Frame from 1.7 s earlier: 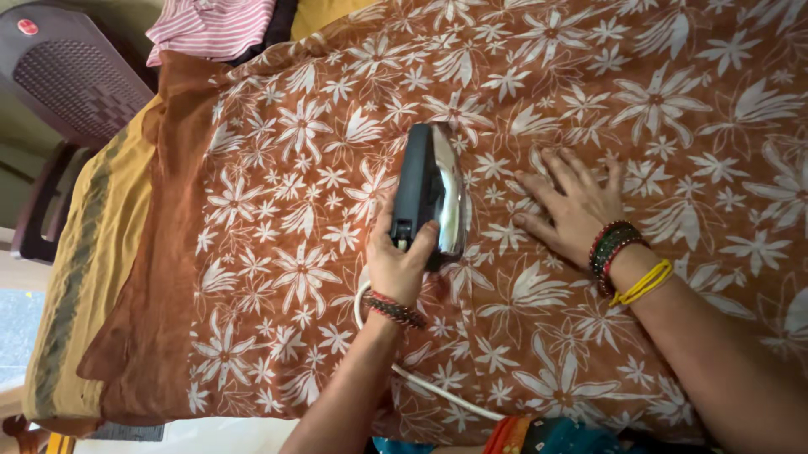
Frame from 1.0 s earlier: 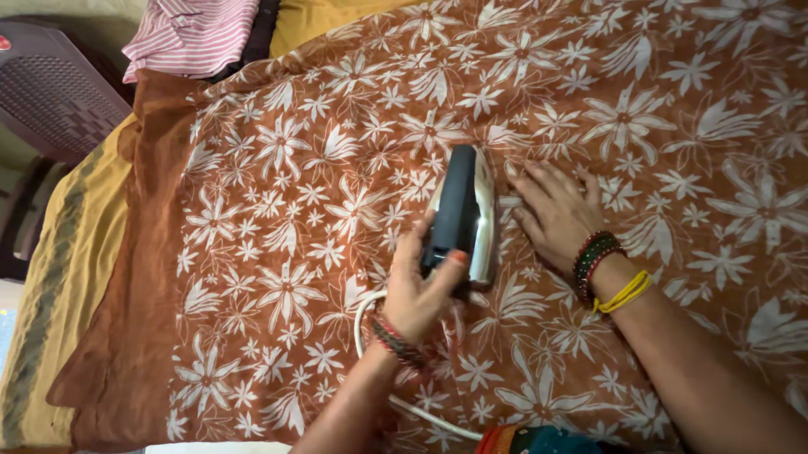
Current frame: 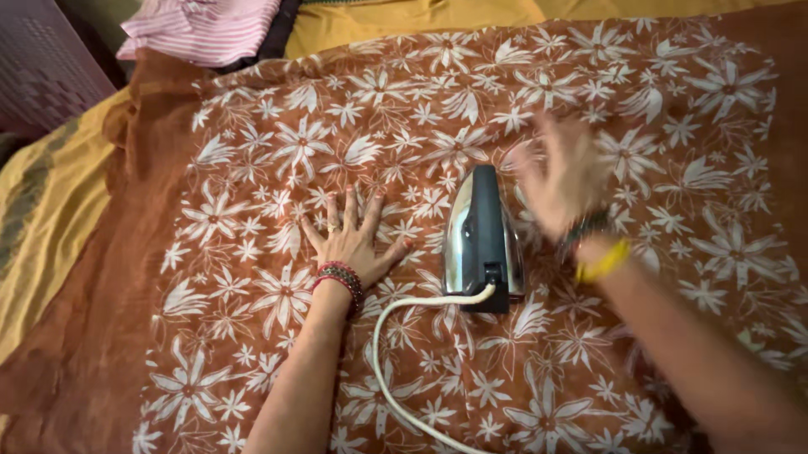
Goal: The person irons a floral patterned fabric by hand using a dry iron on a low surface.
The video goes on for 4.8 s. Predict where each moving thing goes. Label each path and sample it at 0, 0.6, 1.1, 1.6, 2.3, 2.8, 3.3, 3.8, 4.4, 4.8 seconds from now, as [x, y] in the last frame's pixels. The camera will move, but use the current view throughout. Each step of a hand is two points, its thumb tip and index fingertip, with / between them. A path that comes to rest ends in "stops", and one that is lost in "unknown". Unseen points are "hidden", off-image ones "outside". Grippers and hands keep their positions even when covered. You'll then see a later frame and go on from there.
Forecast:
black and chrome dry iron: [482, 237] [551, 189] [626, 209] [800, 206] [601, 185] [699, 195] [499, 247] [464, 244] [460, 230] [453, 234]
left hand: [409, 244]/[378, 193] [412, 240]/[380, 188] [408, 239]/[378, 188] [421, 236]/[395, 187] [482, 306]/[487, 264] [674, 432]/[721, 382] [428, 275]/[429, 254] [492, 307]/[454, 251] [455, 293]/[447, 267] [440, 291]/[427, 232]
right hand: [516, 150]/[541, 111] [560, 210]/[585, 153] [653, 229]/[680, 180] outside [626, 200]/[643, 144] [717, 213]/[746, 153] [506, 275]/[504, 223] [526, 242]/[531, 199] [535, 240]/[535, 207] [533, 239]/[533, 205]

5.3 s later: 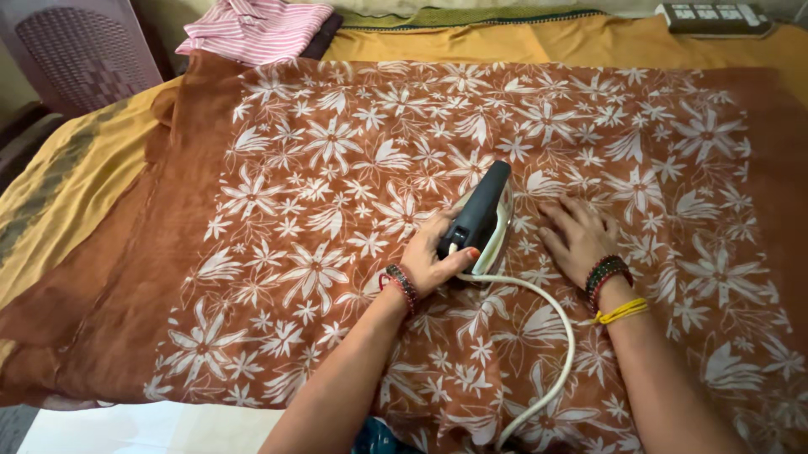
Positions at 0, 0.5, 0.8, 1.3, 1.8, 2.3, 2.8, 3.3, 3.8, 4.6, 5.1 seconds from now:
black and chrome dry iron: [481, 218] [483, 219] [482, 219] [481, 217] [482, 217] [453, 203] [384, 213] [378, 212] [351, 229] [292, 204] [210, 206]
left hand: [473, 255]/[460, 215] [475, 253]/[462, 218] [475, 252]/[462, 215] [475, 252]/[462, 211] [475, 252]/[462, 214] [470, 237]/[440, 215] [359, 230]/[346, 207] [334, 258]/[305, 218] [284, 253]/[262, 220] [303, 254]/[270, 217] [235, 233]/[191, 226]
right hand: [543, 234]/[545, 208] [544, 232]/[547, 207] [542, 231]/[545, 207] [542, 230]/[545, 207] [542, 230]/[545, 206] [543, 229]/[546, 207] [536, 232]/[538, 207] [366, 246]/[397, 222] [376, 265]/[383, 229] [405, 255]/[413, 212] [326, 261]/[323, 218]

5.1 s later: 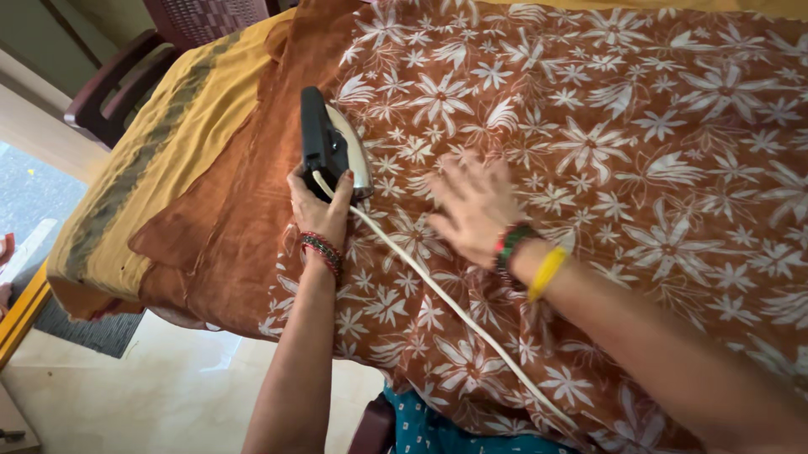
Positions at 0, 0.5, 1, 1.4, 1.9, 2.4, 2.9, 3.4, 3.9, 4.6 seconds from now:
black and chrome dry iron: [330, 146] [342, 156] [367, 163] [378, 153] [524, 216] [596, 237] stops
left hand: [347, 176]/[308, 164] [344, 187]/[317, 174] [364, 188]/[337, 175] [371, 172]/[344, 162] [501, 236]/[468, 214] [518, 226]/[519, 209] [402, 185]/[370, 159] [545, 189]/[551, 167] [549, 170]/[551, 139] [474, 146]/[454, 110]
right hand: [430, 218]/[433, 172] [404, 193]/[411, 155] [431, 208]/[443, 165] [536, 231]/[551, 182] [591, 207]/[623, 167] [608, 210]/[626, 173] outside [623, 225]/[627, 182] [606, 176]/[603, 146] [727, 176]/[780, 139]

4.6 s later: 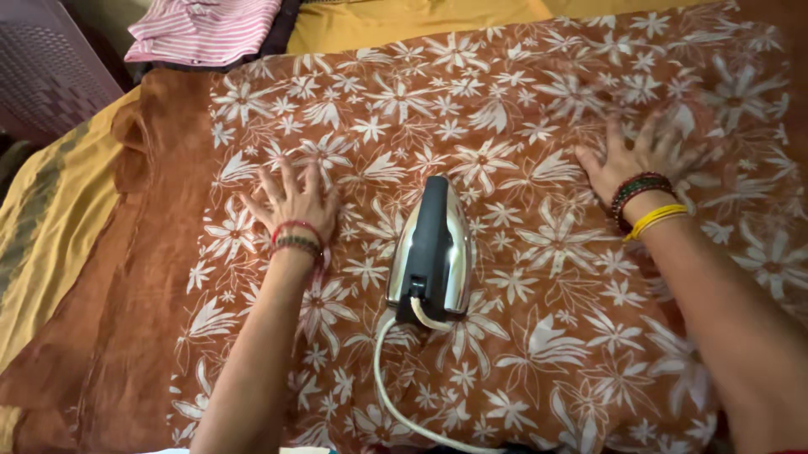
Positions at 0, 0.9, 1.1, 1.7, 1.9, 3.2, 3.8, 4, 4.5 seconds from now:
black and chrome dry iron: [431, 251] [431, 251] [431, 251] [411, 247] [463, 214] [468, 222] [498, 215] [530, 218] [526, 218]
left hand: [343, 188]/[316, 158] [248, 242]/[218, 219] [250, 236]/[209, 214] [364, 245]/[353, 212] [364, 247]/[353, 215] [483, 268]/[441, 220] [520, 272]/[480, 226] [491, 225]/[499, 211] [481, 224]/[474, 191]

